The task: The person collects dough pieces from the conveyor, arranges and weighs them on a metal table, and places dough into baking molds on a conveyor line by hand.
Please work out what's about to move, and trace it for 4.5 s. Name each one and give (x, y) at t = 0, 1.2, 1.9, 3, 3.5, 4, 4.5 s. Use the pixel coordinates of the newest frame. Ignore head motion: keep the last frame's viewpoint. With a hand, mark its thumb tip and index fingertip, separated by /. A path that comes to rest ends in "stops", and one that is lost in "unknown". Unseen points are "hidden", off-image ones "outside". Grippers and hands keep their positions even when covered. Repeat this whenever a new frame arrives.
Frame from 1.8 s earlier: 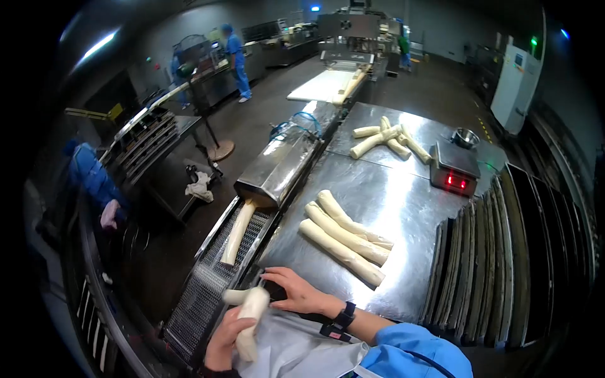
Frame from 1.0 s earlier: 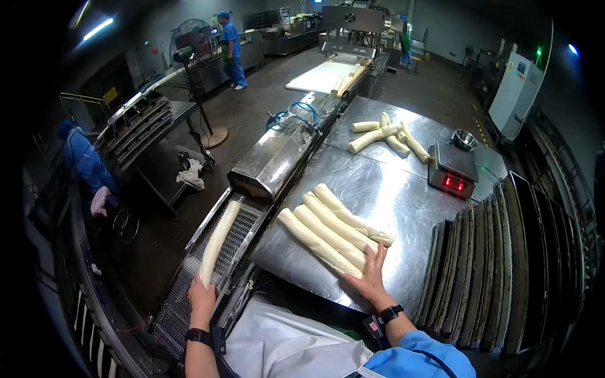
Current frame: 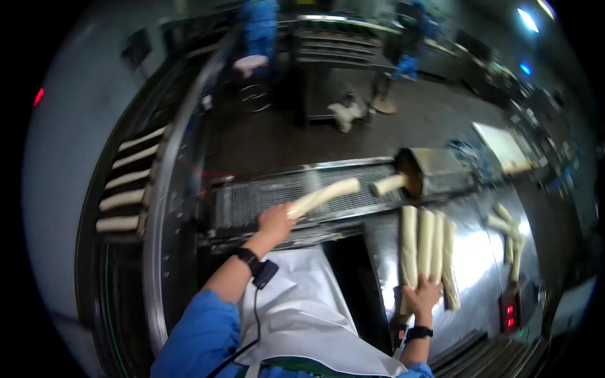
long pale dough log: (321, 197) (386, 227) (414, 263) (432, 255) stops
long pale dough log: (389, 184) (389, 184) (329, 181) (310, 226) (393, 254) (403, 256) (410, 245)
long pale dough log: hidden hidden hidden (406, 188) (406, 188) (371, 185) (348, 186)
left hand: (292, 221)/(290, 208) (377, 209)/(385, 229) (305, 200)/(305, 183) (319, 249)/(319, 241) (337, 188)/(360, 202) (318, 210)/(322, 188) (307, 203)/(308, 184)
right hand: (405, 289)/(420, 277) (388, 271)/(405, 259) (410, 273)/(429, 259) (362, 275)/(381, 248) (402, 295)/(411, 288) (408, 281)/(423, 265) (420, 253)/(437, 241)

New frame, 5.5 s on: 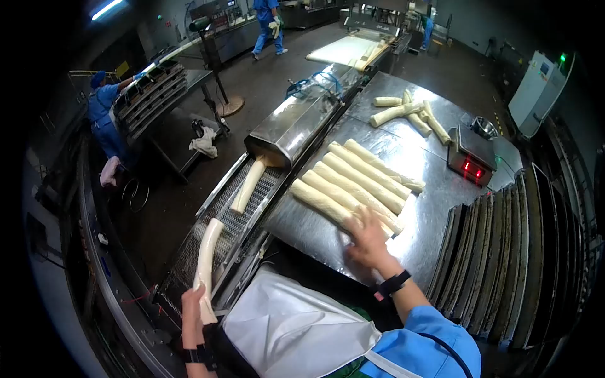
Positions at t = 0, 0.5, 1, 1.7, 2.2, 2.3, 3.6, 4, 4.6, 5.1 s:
long pale dough log: (346, 199) (346, 199) (346, 199) (346, 199) (346, 199) (314, 211) (126, 365) stops
long pale dough log: (329, 207) (329, 210) (329, 210) (329, 210) (329, 210) (321, 205) outside stops
long pale dough log: (204, 269) (284, 218) (330, 224) (311, 210) (319, 213) (318, 211) outside stops
long pale dough log: (249, 185) (249, 185) (228, 208) (224, 233) (126, 311) (100, 345) outside outside outside outside
long pale dough log: hidden hidden hidden (266, 173) (266, 173) (266, 173) hidden (230, 218) (91, 303) (110, 342)
left hand: (203, 287)/(207, 288) (233, 227)/(269, 218) (214, 250)/(201, 235) (225, 263)/(214, 250) (129, 303)/(135, 294) (101, 325)/(103, 317) outside outside stops
right hand: (351, 246)/(347, 218) (319, 251)/(323, 237) (362, 253)/(389, 220) (338, 242)/(329, 215) (347, 254)/(348, 230) (348, 251)/(349, 229) (157, 297)/(145, 288) (202, 267)/(194, 261) (70, 305)/(65, 289) (211, 260)/(198, 249)

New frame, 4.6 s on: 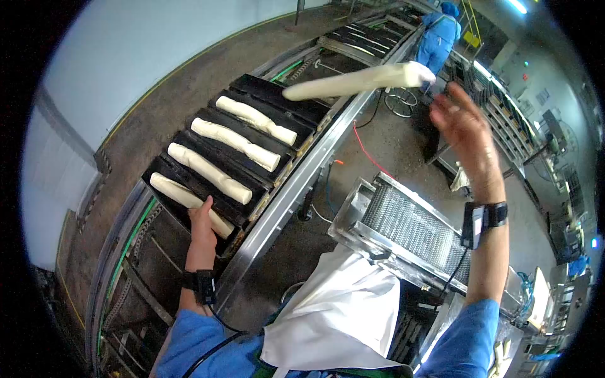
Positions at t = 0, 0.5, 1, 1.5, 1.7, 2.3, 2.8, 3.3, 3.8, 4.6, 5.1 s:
long pale dough log: (210, 172) (210, 172) (210, 172) (210, 172) (202, 178) (179, 197) (162, 213) (151, 239) hidden hidden hidden
long pale dough log: (191, 203) (199, 204) (229, 202) (230, 185) (216, 198) (175, 237) (148, 268) (148, 268) hidden hidden hidden
long pale dough log: (359, 81) (291, 89) (291, 89) (291, 89) (291, 89) (291, 89) (291, 89) (291, 89) hidden hidden hidden
long pale dough log: hidden (477, 275) (479, 278) (465, 333) (463, 347) (468, 343) (462, 343) (462, 343) (462, 343) (462, 343) (470, 346)
long pale dough log: hidden hidden hidden hidden (499, 295) (499, 295) (499, 295) (474, 286) (466, 320) (460, 336) (447, 326)
left hand: (210, 193)/(195, 199) (213, 191)/(198, 198) (234, 181)/(234, 179) (234, 163)/(224, 158) (266, 172)/(254, 162) (307, 196)/(299, 185) (209, 218)/(200, 211) (185, 264)/(170, 246) (348, 248)/(360, 234) (390, 282)/(400, 272) (428, 346)/(441, 350)
right hand: (455, 109)/(450, 89) (435, 257)/(440, 242) (454, 273)/(457, 262) (448, 361)/(448, 362) (445, 361)/(456, 360) (461, 346)/(469, 346) (463, 293)/(470, 285) (457, 276)/(461, 269) (448, 350)/(453, 351) (463, 353)/(463, 353) (475, 347)/(471, 346)

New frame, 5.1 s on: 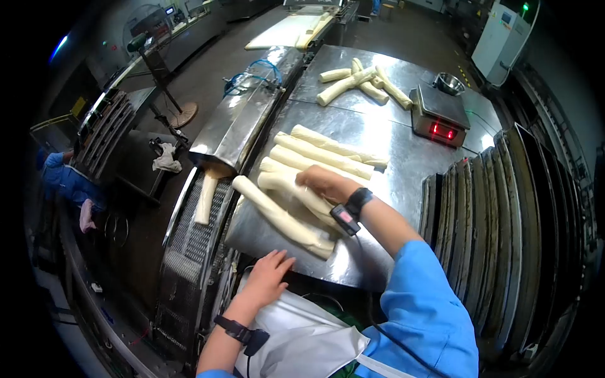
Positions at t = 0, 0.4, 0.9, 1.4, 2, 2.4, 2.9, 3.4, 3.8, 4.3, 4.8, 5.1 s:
long pale dough log: (298, 190) (416, 69) (446, 101) (445, 101) (439, 102) (379, 75) (352, 86) (352, 86) (352, 86) (352, 86) hidden hidden
long pale dough log: (281, 219) (281, 219) (281, 219) (281, 219) (281, 219) (281, 219) (277, 197) (288, 184) (285, 178) (288, 196) (284, 193) (282, 192)
long pale dough log: (206, 197) (206, 197) (206, 197) (202, 219) (182, 256) (177, 272) (257, 234) (275, 211) (278, 211) (277, 222) (268, 222) (264, 229)
long pale dough log: hidden hidden hidden hidden (201, 207) (201, 207) (201, 207) (207, 210) (219, 219) (203, 244) (151, 309) outside
left hand: (285, 284)/(293, 259) (295, 270)/(310, 241) (220, 279)/(211, 263) (202, 264)/(182, 249) (185, 295)/(172, 288) (184, 306)/(174, 303) (289, 245)/(281, 237) (191, 267)/(183, 259) (208, 260)/(199, 251) (195, 293)/(182, 285) (135, 331)/(140, 323) outside/(107, 375)
right hand: (299, 180)/(299, 186) (425, 66)/(419, 68) (430, 100)/(440, 99) (399, 83)/(416, 69) (425, 104)/(434, 97) (356, 83)/(359, 66) (277, 220)/(265, 206) (324, 227)/(315, 183) (325, 234)/(308, 193) (314, 251)/(317, 233) (310, 252)/(308, 228) (309, 246)/(308, 225)

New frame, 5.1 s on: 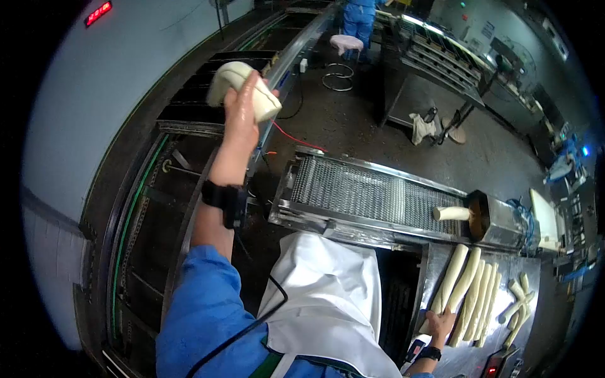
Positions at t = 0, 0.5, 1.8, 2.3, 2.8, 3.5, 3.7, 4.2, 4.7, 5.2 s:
long pale dough log: (470, 302) (470, 302) (470, 302) (470, 302) (470, 302) (137, 190) (137, 211) (137, 211) hidden hidden
long pale dough log: (464, 282) (411, 202) (118, 169) (118, 169) (118, 169) (118, 169) (118, 169) (118, 169) hidden hidden
long pale dough log: (449, 281) (399, 204) (162, 178) (162, 178) (139, 233) (117, 274) (117, 274) hidden hidden hidden
long pale dough log: (241, 83) (175, 138) (139, 206) (130, 233) (109, 297) (109, 297) (109, 297) hidden hidden hidden
long pale dough log: (452, 214) hidden (363, 148) (141, 166) (141, 166) (122, 218) (128, 223) (127, 246) hidden hidden
long pale dough log: hidden hidden hidden hidden (402, 213) (402, 213) (402, 213) (419, 201) (455, 280) (480, 304)
left hand: (255, 72)/(256, 77) (195, 119)/(187, 130) (165, 196)/(151, 197) (151, 229)/(140, 229) (147, 230)/(132, 226) (155, 221)/(140, 212) (155, 231)/(140, 223) (143, 235)/(126, 221) (280, 185)/(291, 164) (411, 260)/(427, 258)
right hand: (431, 315)/(444, 309) (446, 201)/(430, 192) (379, 118)/(380, 116) (401, 172)/(406, 155) (454, 308)/(462, 308) (237, 260)/(210, 220) (297, 224)/(282, 189) (372, 217)/(373, 200) (464, 317)/(469, 316) (476, 312)/(470, 313)

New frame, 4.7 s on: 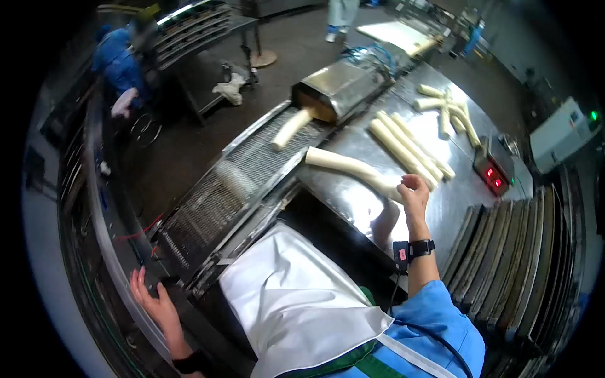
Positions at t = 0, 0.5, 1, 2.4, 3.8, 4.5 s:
long pale dough log: (354, 169) (401, 160) (507, 121) (500, 152) (405, 164) (405, 164)
long pale dough log: (292, 129) (292, 129) (292, 129) (229, 179) (252, 251) (362, 191)
long pale dough log: hidden hidden hidden (262, 142) (262, 142) (236, 172)
left hand: (156, 287)/(142, 270) (285, 215)/(295, 198) (352, 219)/(375, 194) (213, 216)/(199, 208) (266, 266)/(263, 252) (213, 216)/(200, 200)
right hand: (400, 186)/(403, 179) (407, 167)/(405, 172) (510, 128)/(513, 125) (491, 152)/(498, 149) (301, 234)/(289, 199) (386, 233)/(403, 206)

